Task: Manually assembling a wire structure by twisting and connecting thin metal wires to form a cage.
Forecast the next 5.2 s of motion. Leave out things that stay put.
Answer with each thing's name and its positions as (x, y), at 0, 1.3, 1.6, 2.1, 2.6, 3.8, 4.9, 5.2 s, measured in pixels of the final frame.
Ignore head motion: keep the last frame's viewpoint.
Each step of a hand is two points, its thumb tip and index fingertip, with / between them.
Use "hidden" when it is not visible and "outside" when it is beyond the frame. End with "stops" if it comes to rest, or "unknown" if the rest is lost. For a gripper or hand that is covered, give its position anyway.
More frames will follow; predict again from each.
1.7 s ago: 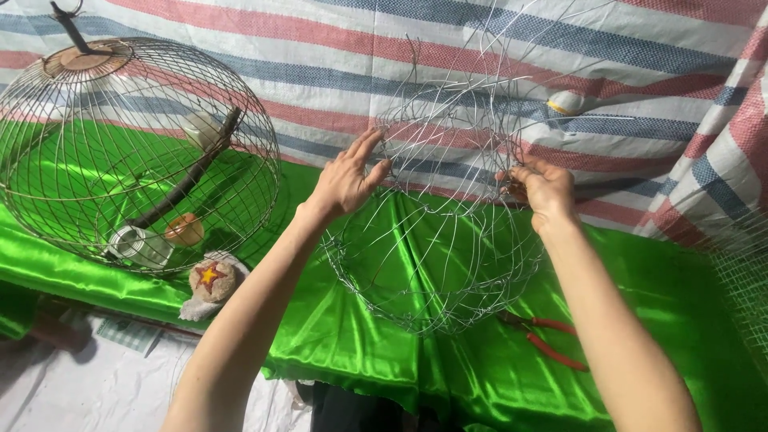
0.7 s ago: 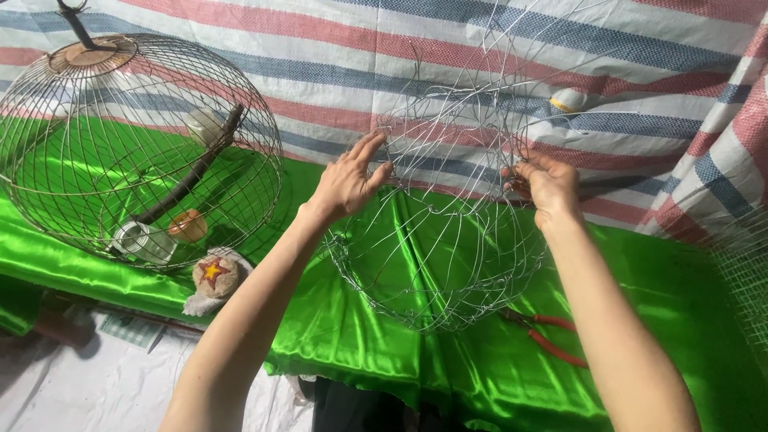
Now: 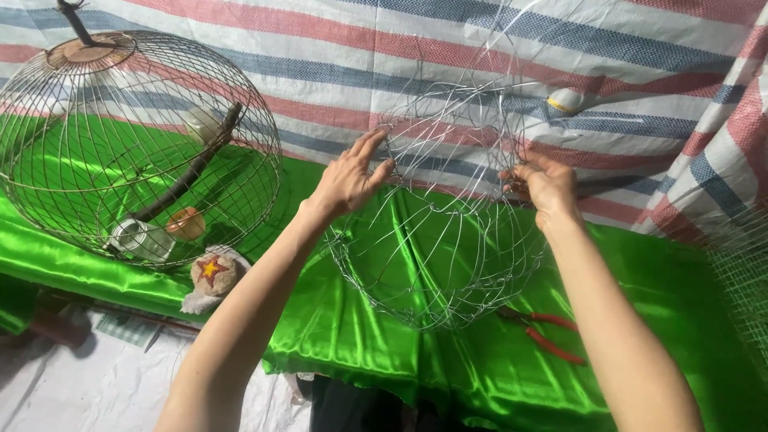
unfinished silver wire cage: (440, 210) (438, 200) (437, 192) (449, 180) (455, 188) (463, 183) (431, 205) (428, 206)
left hand: (395, 164)/(386, 135) (301, 272)/(302, 257) (329, 308)/(311, 282) (321, 310)/(300, 280) (334, 308)/(314, 274) (345, 298)/(364, 300) (318, 228)/(324, 227) (317, 246)/(326, 229)
right hand: (518, 167)/(521, 154) (512, 166)/(514, 152) (513, 148)/(515, 135) (530, 142)/(531, 127) (540, 149)/(541, 134) (544, 153)/(545, 139) (571, 193)/(572, 178) (512, 250)/(510, 240)

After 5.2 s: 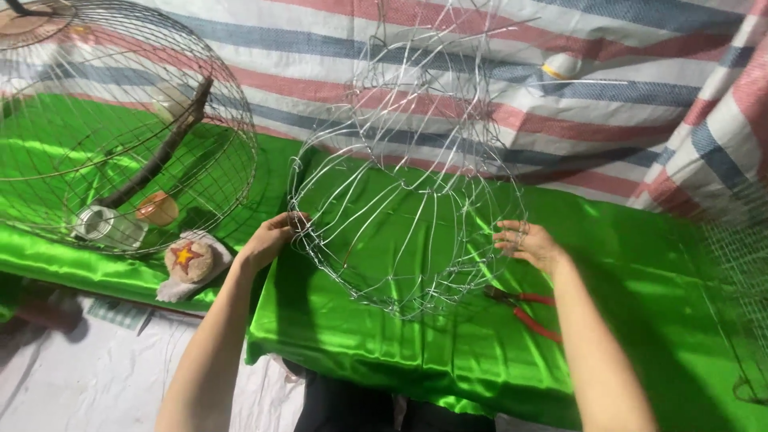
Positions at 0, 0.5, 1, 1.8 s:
left hand: (297, 231)/(307, 213) (311, 226)/(309, 219) stops
right hand: (502, 230)/(500, 220) (479, 218)/(475, 221) (467, 223)/(468, 226) (473, 225)/(465, 221)

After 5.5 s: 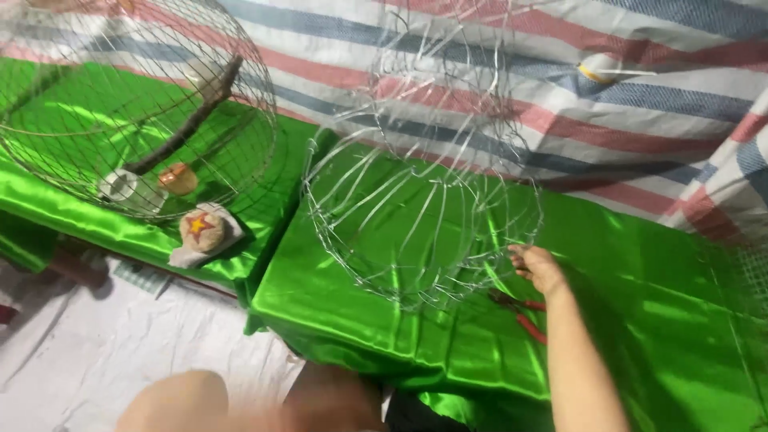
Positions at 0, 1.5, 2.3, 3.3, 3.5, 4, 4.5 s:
unfinished silver wire cage: (430, 174) (425, 170) (426, 176) (412, 176) stops
right hand: (515, 244)/(510, 244) (484, 131)/(502, 97) (488, 186)/(506, 120) (474, 173)/(496, 145) (474, 166)/(495, 145) (476, 162)/(498, 142) (483, 160)/(504, 150)

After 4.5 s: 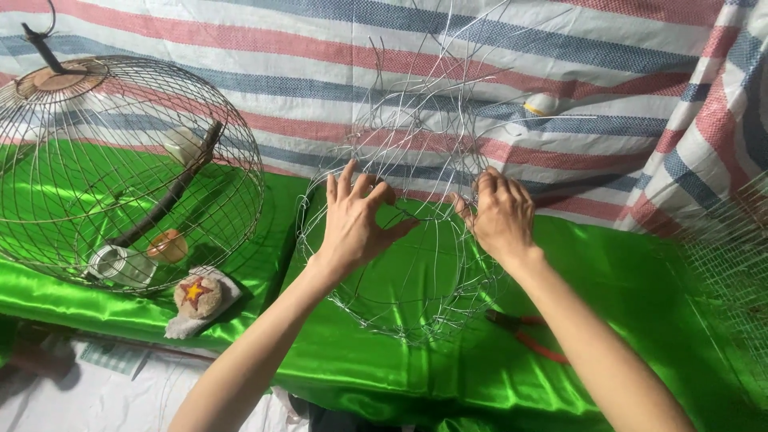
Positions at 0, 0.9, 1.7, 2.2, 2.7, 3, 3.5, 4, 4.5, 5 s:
left hand: (415, 225)/(390, 206) (415, 220)/(392, 211) (419, 224)/(398, 215) stops
right hand: (470, 195)/(486, 184) (475, 189)/(484, 184) (475, 190)/(483, 171) (481, 191)/(489, 169) (468, 207)/(484, 176) (468, 208)/(484, 181) (473, 209)/(484, 178) (489, 200)/(491, 177) (495, 192)/(493, 174) (475, 206)/(484, 181)

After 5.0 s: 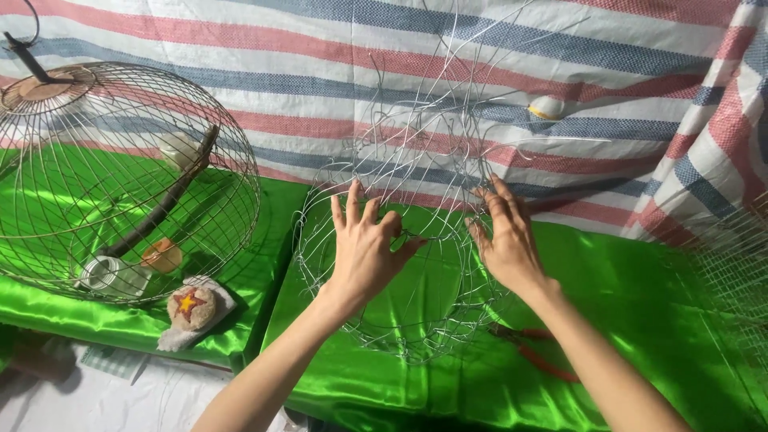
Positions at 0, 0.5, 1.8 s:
left hand: (422, 244)/(395, 236) (356, 191)/(350, 177) (369, 175)/(359, 135)
right hand: (475, 221)/(483, 194) (487, 231)/(499, 177) (497, 157)/(482, 160)

